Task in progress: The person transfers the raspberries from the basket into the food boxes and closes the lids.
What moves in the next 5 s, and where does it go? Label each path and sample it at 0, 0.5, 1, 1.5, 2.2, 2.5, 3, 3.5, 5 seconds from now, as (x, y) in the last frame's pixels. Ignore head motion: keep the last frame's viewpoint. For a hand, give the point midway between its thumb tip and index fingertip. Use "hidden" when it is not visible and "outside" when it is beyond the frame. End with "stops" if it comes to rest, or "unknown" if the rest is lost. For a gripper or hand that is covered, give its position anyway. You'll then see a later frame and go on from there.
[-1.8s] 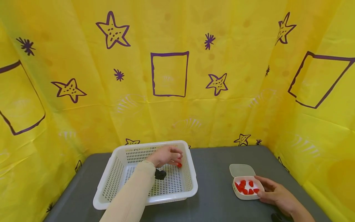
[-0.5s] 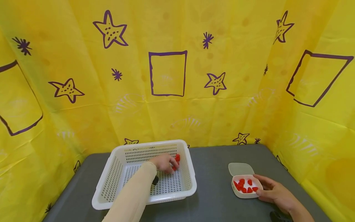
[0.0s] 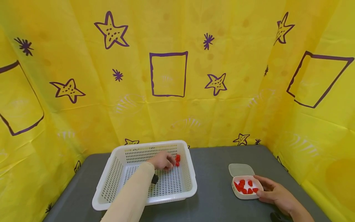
red raspberry: (171, 166) (178, 145) (207, 147) (233, 164) (239, 180) stops
left hand: (172, 167) (178, 144) (206, 146) (233, 164) (239, 181) (242, 180) (238, 154) (186, 152) (169, 172)

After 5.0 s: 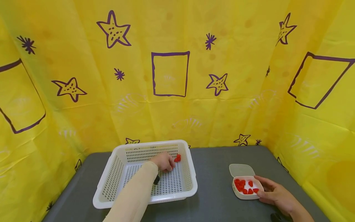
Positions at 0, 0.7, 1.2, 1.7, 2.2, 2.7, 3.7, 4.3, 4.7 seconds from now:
red raspberry: (173, 165) (184, 139) (226, 156) (240, 179) (248, 186) stops
left hand: (170, 171) (183, 139) (225, 157) (241, 179) (243, 171) (199, 135) (173, 162) (175, 167) (176, 170)

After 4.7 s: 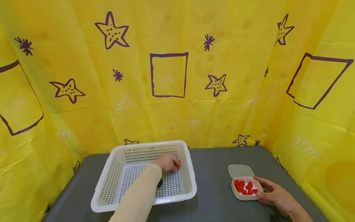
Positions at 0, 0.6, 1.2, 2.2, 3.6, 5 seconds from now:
red raspberry: (179, 162) (180, 160) (199, 145) (238, 180) hidden hidden
left hand: (175, 171) (177, 163) (198, 146) (239, 182) (178, 153) (176, 171)

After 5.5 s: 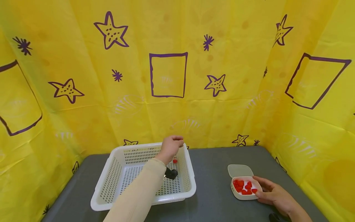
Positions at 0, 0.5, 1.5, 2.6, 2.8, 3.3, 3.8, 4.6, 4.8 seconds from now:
red raspberry: (182, 139) (221, 150) hidden hidden hidden hidden hidden hidden hidden
red raspberry: (175, 161) (175, 161) (175, 161) (175, 161) (178, 164) (178, 164) (181, 140) (228, 159) (231, 166)
left hand: (183, 142) (221, 151) (230, 153) (174, 168) (176, 169) (175, 165) (179, 141) (227, 158) (231, 167)

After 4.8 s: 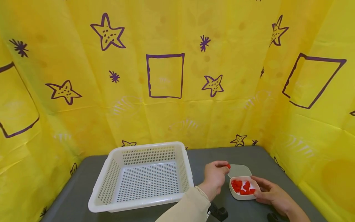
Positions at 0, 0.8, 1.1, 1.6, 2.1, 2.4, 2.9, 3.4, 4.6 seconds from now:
red raspberry: (229, 166) (234, 183) hidden hidden hidden hidden hidden hidden hidden
translucent food box lid: (239, 171) (239, 171) (239, 171) (239, 171) (235, 169) (237, 166) (240, 164) (240, 164) (245, 184)
left hand: (229, 167) (234, 177) (224, 165) (214, 164) (217, 165) (219, 161) (226, 160) (228, 163) (239, 188)
right hand: (252, 186) (252, 187) (252, 187) (257, 166) (247, 166) (247, 165) (249, 162) (251, 162) (253, 184)

